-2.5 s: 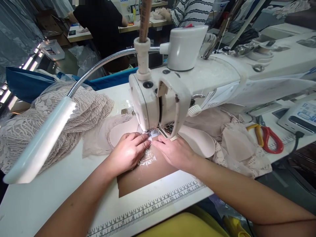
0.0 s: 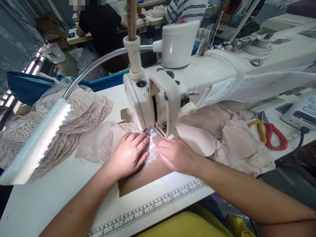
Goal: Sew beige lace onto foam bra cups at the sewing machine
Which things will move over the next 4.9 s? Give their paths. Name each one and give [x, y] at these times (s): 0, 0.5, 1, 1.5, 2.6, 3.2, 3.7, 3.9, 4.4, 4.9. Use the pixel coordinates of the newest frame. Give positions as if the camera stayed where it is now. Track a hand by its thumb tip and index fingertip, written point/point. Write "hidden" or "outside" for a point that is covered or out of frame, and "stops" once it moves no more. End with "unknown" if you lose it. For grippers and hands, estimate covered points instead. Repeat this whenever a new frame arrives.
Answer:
foam bra cup with beige lace: [132, 137] [131, 135] [122, 135] [112, 135] [137, 167] [144, 189] [145, 185] [145, 185] [143, 188] [144, 189]
small black thread snips: hidden hidden hidden [180, 156] [193, 165] [156, 154] [158, 153] [158, 153] [149, 149] [152, 156]
left hand: [148, 152]/[151, 140] [141, 146]/[148, 139] [140, 144]/[141, 133] [130, 140]/[133, 133] [132, 153]/[131, 139] [141, 166]/[135, 165] [131, 162]/[132, 156] [143, 163]/[141, 152] [147, 163]/[150, 159] [147, 164]/[149, 160]
right hand: [162, 153]/[156, 152] [160, 149]/[152, 147] [156, 150]/[149, 144] [198, 164]/[181, 156] [189, 170]/[179, 165] [148, 158]/[156, 161] [151, 157]/[156, 161] [151, 158]/[152, 161] [153, 152]/[145, 148] [150, 161]/[143, 156]

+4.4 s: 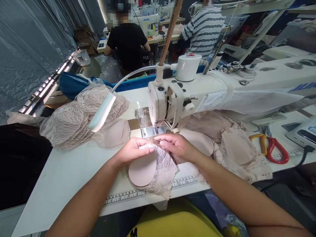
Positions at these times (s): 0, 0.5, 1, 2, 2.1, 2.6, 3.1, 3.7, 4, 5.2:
foam bra cup with beige lace: [149, 169] [150, 168] [150, 170] [152, 173] [152, 173] [154, 171] [153, 172] [153, 173] [155, 174] [156, 172]
small black thread snips: [157, 140] [160, 146] [159, 147] [157, 147] [158, 149] [157, 142] [157, 146] [156, 146] [160, 146] [164, 142]
left hand: [155, 150]/[156, 149] [154, 150]/[156, 150] [153, 151]/[152, 155] [154, 153]/[149, 157] [154, 153]/[148, 158] [154, 153]/[149, 157] [156, 152]/[150, 157] [156, 153]/[149, 158] [151, 146]/[150, 147] [148, 157]/[148, 164]
right hand: [160, 142]/[154, 139] [157, 148]/[152, 145] [157, 150]/[152, 147] [157, 150]/[153, 147] [156, 152]/[153, 149] [157, 145]/[155, 144] [157, 148]/[154, 146] [156, 147]/[155, 148] [155, 152]/[159, 152] [158, 149]/[162, 152]

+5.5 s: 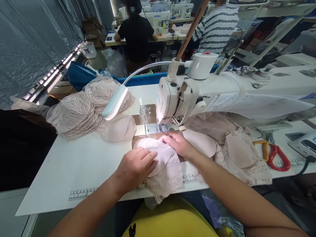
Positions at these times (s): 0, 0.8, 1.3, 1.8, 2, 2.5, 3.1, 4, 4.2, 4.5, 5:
foam bra cup with beige lace: [160, 165] [160, 167] [172, 166] [174, 171] stops
foam bra cup with beige lace: [119, 128] [119, 128] [126, 149] [130, 160] [132, 161] [134, 161] [134, 158] [137, 164] [138, 166] [138, 166] [141, 162]
small black thread snips: [168, 136] [168, 141] [169, 155] [154, 139] [156, 138] [155, 140] [155, 134] [151, 142] [148, 141] [152, 142] [156, 139]
left hand: [154, 160]/[155, 157] [140, 140]/[140, 139] [134, 130]/[130, 131] [138, 138]/[137, 139] [135, 143]/[138, 137] [144, 145]/[143, 141] [146, 140]/[144, 143] [150, 146]/[147, 149] [151, 147]/[143, 152] [149, 145]/[148, 146] [140, 147]/[144, 142]
right hand: [161, 139]/[161, 146] [164, 142]/[162, 139] [173, 154]/[171, 158] [146, 142]/[152, 146] [149, 141]/[151, 145] [147, 143]/[155, 147] [156, 134]/[149, 134] [149, 145]/[148, 143] [147, 144]/[148, 144] [147, 146]/[147, 139] [151, 144]/[152, 142]

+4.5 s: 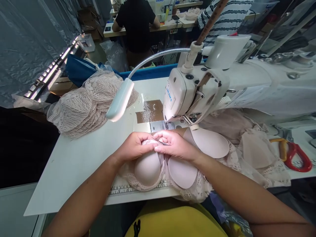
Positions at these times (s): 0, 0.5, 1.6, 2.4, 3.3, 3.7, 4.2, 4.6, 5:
foam bra cup with beige lace: [146, 169] [149, 163] [141, 159] [144, 157] [153, 134] [152, 129] stops
small black thread snips: [159, 142] [164, 139] [164, 137] [169, 136] [172, 142] stops
left hand: [158, 145]/[156, 146] [147, 148]/[151, 141] [145, 139]/[145, 140] [148, 138]/[148, 135] [167, 141]/[169, 134] [162, 137]/[169, 131] [159, 137]/[167, 130] [160, 136]/[166, 131] [163, 138]/[170, 134]
right hand: [155, 147]/[154, 139] [158, 144]/[160, 142] [158, 141]/[158, 142] [165, 144]/[165, 142] [178, 143]/[170, 140] [179, 142]/[170, 138] stops

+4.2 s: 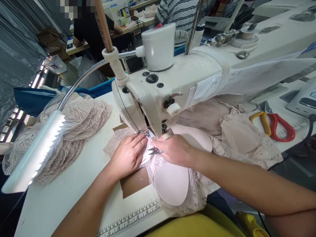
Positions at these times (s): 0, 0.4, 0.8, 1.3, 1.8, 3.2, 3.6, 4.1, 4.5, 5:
foam bra cup with beige lace: [173, 184] [173, 184] [173, 184] [173, 184] [157, 187] hidden hidden hidden hidden hidden
foam bra cup with beige lace: [128, 145] [127, 145] [128, 146] [124, 143] [116, 163] hidden hidden hidden hidden hidden
small black thread snips: [156, 151] [156, 151] [156, 152] [167, 143] [169, 164] [202, 155] [262, 219] [237, 229] [147, 231] [165, 181]
foam bra cup with lace and mesh: [195, 138] [195, 138] [195, 138] [195, 138] [195, 138] [195, 138] [229, 209] hidden [110, 210] [116, 199]
left hand: [141, 151]/[148, 139] [141, 150]/[148, 141] [145, 151]/[151, 144] [138, 147]/[143, 135] [110, 158]/[109, 153] unknown
right hand: [162, 150]/[153, 146] [162, 149]/[151, 145] [161, 149]/[153, 146] [164, 149]/[160, 142] [162, 166]/[165, 170] [201, 159]/[195, 149] [242, 228]/[240, 223] outside/[217, 231] outside/[134, 214] [159, 184]/[152, 170]

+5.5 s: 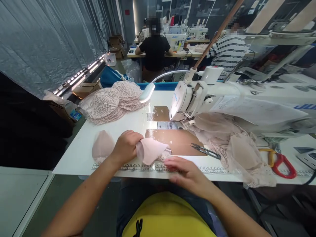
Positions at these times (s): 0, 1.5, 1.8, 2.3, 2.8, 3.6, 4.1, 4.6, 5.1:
foam bra cup with lace and mesh: [152, 151] hidden [176, 204] [166, 189] [170, 182] [164, 179] [148, 178] [153, 172] [155, 174]
left hand: [140, 143]/[144, 143] [172, 220]/[183, 178] [164, 201]/[163, 206] [166, 208]/[170, 173] [160, 175]/[159, 176] [152, 167]/[154, 171] [136, 168]/[137, 171] [145, 171]/[148, 175] [150, 179]/[149, 153]

